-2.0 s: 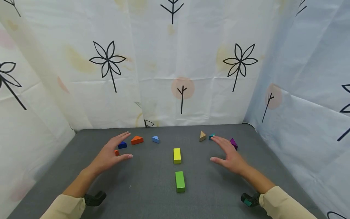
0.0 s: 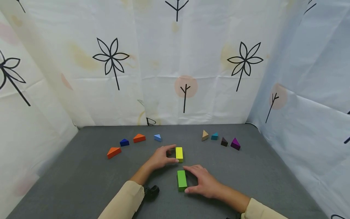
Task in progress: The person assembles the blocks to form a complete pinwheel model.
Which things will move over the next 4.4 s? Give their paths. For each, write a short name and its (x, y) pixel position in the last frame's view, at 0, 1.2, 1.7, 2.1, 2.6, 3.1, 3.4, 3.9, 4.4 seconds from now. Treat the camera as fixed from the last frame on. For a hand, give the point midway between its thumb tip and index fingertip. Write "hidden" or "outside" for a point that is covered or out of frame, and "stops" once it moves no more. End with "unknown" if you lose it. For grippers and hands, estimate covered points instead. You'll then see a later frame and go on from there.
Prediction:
green rectangular block: (182, 180) (183, 171) (182, 171) stops
left hand: (177, 154) (177, 155) (177, 157) (177, 155) (177, 155) (180, 164) stops
right hand: (183, 179) (183, 171) (182, 171) (181, 171) (180, 171) (180, 171) (180, 171) (180, 172) (189, 160)

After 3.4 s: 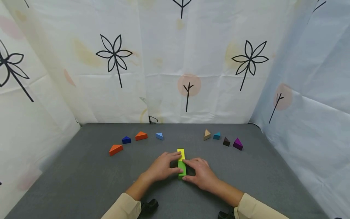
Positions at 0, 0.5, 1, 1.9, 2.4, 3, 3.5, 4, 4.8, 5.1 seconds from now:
dark brown triangular block: (226, 142) (226, 142) (226, 142) (226, 140) (226, 139) (226, 138) (224, 135) (215, 129) (196, 131) (191, 134)
right hand: (182, 170) (182, 171) (191, 159) (216, 139) (223, 139) (224, 139) (220, 135) (212, 130) (193, 132) (188, 134)

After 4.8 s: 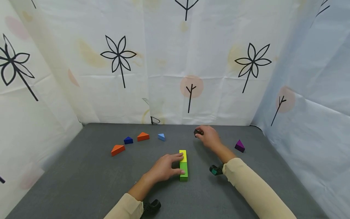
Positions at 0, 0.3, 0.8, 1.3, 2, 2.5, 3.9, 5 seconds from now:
dark brown triangular block: (199, 133) (194, 135) (186, 142) (183, 146) stops
right hand: (195, 133) (190, 136) (183, 142) (182, 145) (181, 148) (182, 148) (205, 136) (203, 138)

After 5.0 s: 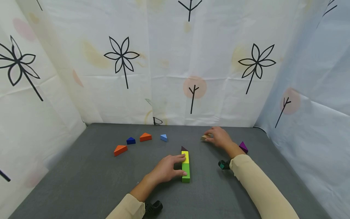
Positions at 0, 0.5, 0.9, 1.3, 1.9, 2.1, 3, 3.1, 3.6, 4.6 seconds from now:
tan wooden triangular block: (205, 138) (199, 139) (194, 141) (190, 144) (189, 146) stops
right hand: (205, 139) (197, 140) (191, 142) (188, 145) (190, 146) (189, 146) (188, 147) (188, 147) (187, 147) (197, 133)

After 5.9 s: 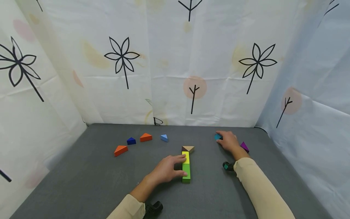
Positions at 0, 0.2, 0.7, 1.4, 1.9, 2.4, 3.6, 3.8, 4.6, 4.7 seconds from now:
teal triangular block: (218, 137) (218, 138) (217, 137) (207, 134) (199, 135) (194, 135) (193, 143) (192, 143) (189, 142) (189, 143)
right hand: (216, 136) (217, 136) (216, 137) (205, 135) (197, 135) (192, 136) (193, 138) (193, 138) (190, 141) (189, 141)

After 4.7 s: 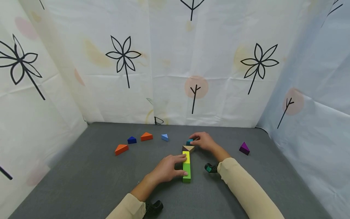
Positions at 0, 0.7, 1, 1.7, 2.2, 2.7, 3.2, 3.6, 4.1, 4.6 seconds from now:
right hand: (190, 141) (187, 142) (187, 142) (187, 142) (191, 137) (206, 132) (227, 134) (241, 141) (244, 150) (244, 150)

